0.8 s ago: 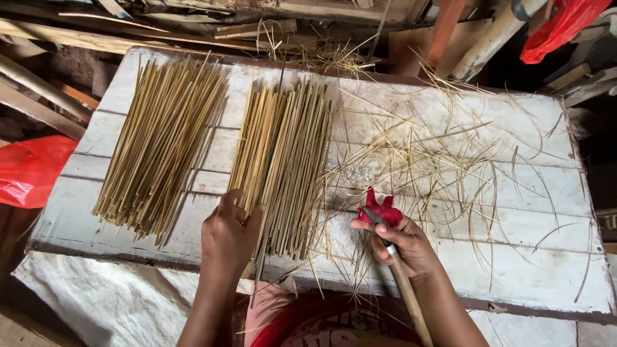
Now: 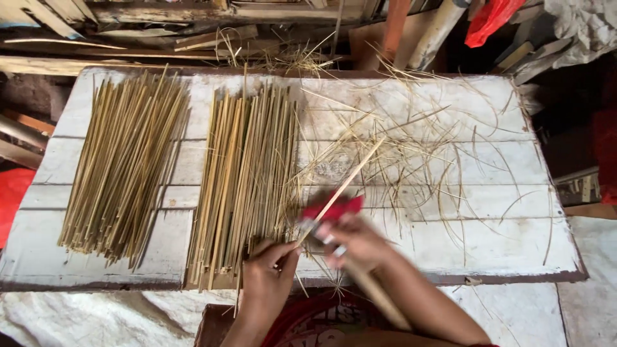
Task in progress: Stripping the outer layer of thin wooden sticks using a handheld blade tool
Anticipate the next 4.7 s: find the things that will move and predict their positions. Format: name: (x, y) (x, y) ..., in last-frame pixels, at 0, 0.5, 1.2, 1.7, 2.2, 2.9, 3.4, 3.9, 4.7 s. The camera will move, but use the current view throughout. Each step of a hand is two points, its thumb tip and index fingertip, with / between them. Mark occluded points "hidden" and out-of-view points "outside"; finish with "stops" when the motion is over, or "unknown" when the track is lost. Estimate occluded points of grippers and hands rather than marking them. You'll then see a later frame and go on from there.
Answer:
wooden-handled knife: (359, 273) (408, 255) (348, 276) (357, 279) (379, 269) (367, 273) (353, 274) (358, 266) (404, 244)
thin bamboo stick: (339, 193) (338, 202) (340, 197) (342, 199) (345, 199) (346, 200) (347, 197) (342, 191) (333, 204)
left hand: (293, 252)/(295, 243) (296, 261)/(300, 252) (300, 257)/(304, 249) (304, 261)/(314, 259) (302, 266)/(305, 258) (304, 257)/(307, 246) (303, 254)/(307, 247) (296, 247)/(299, 240) (287, 257)/(286, 248)
right hand: (327, 223)/(323, 230) (369, 185)/(360, 175) (316, 244)/(304, 235) (337, 231)/(316, 211) (354, 213)/(357, 210) (331, 231)/(319, 219) (323, 236)/(316, 231) (321, 227)/(309, 215) (363, 178)/(358, 164)

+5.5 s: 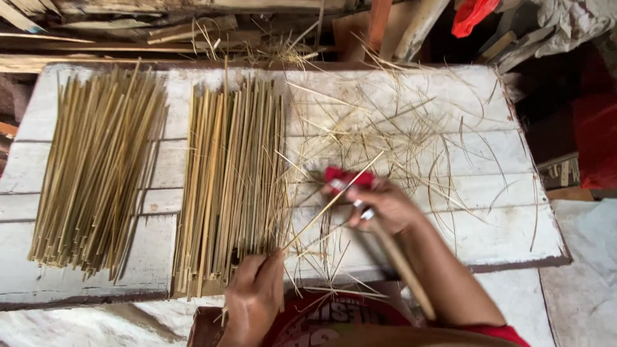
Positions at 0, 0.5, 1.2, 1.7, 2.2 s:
wooden-handled knife: (388, 243) (372, 257) (374, 264) (390, 259) (403, 250)
thin bamboo stick: (330, 204) (305, 241) (314, 248) (316, 251) (318, 253)
left hand: (283, 257)/(276, 255) (296, 258)/(299, 249) (307, 261)/(312, 256) (312, 264)/(320, 266) (314, 267)/(321, 265)
right hand: (346, 196)/(331, 178) (333, 220)/(314, 202) (341, 221)/(328, 214) (351, 218)/(335, 201) (368, 200)/(351, 191)

